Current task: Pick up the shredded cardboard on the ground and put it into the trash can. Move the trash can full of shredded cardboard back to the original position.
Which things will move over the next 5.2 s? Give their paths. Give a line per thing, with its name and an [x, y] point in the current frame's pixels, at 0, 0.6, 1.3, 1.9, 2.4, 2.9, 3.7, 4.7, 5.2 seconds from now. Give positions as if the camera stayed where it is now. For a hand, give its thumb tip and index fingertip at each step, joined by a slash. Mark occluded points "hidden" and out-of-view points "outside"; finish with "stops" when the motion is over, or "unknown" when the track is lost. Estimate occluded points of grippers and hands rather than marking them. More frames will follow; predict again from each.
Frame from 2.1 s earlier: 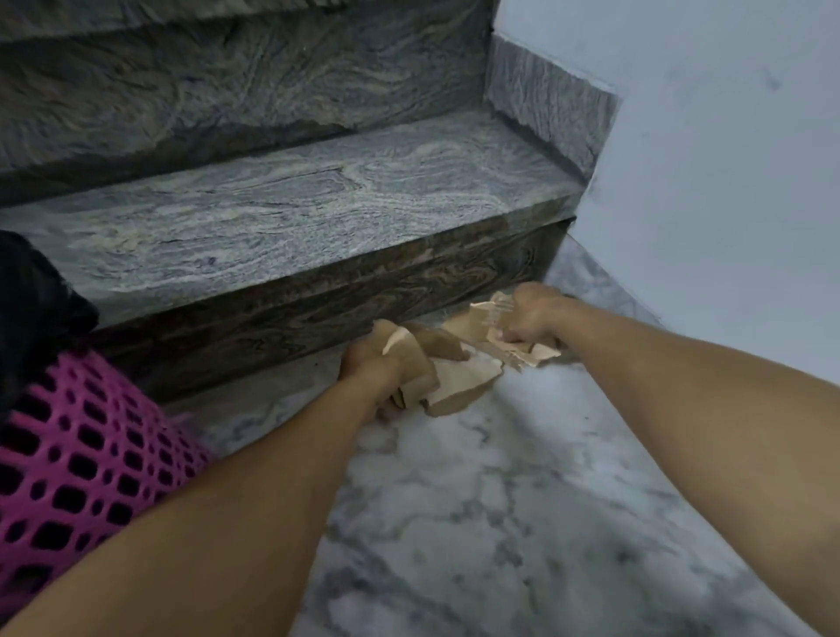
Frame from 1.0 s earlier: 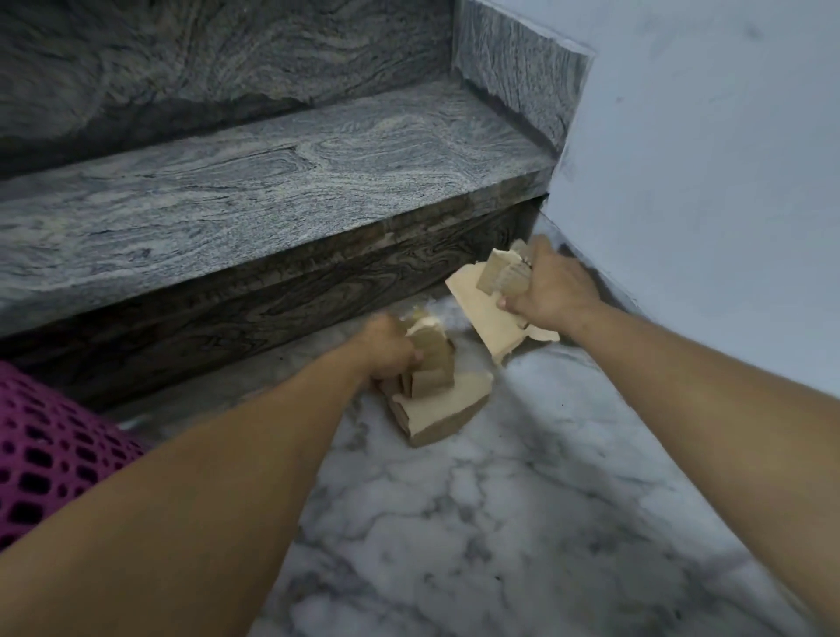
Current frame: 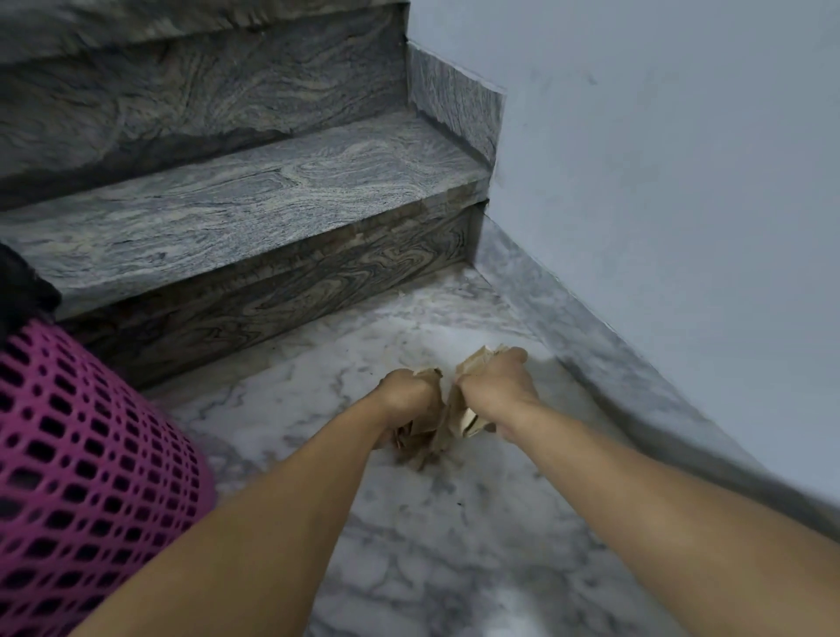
pink trash can with black liner: [85, 453] [85, 453] [85, 453] [85, 453] [85, 453] [85, 453] [23, 463] hidden hidden
bunch of brown cardboard scraps: [417, 418] [400, 370] outside outside hidden hidden hidden hidden hidden
bunch of light tan cardboard scraps: [470, 397] [472, 368] outside outside hidden hidden hidden hidden hidden
left hand: [433, 401]/[434, 399] [396, 418]/[393, 375] outside outside outside outside outside unknown
right hand: [458, 382]/[499, 363] [465, 355]/[509, 316] outside outside outside outside outside unknown

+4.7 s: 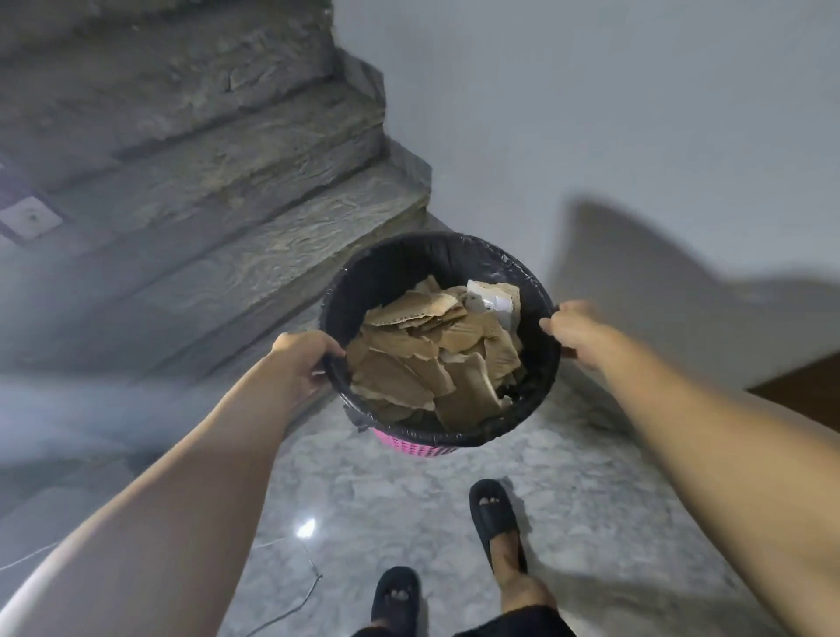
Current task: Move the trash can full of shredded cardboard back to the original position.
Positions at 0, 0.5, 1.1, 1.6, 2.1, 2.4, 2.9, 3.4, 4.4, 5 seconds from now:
pink trash can with black liner: [438, 344] [531, 459] outside hidden hidden hidden hidden hidden hidden hidden
left hand: [339, 360]/[339, 347] [400, 425]/[399, 410] outside outside unknown
right hand: [540, 323]/[542, 323] [697, 495]/[697, 488] outside unknown

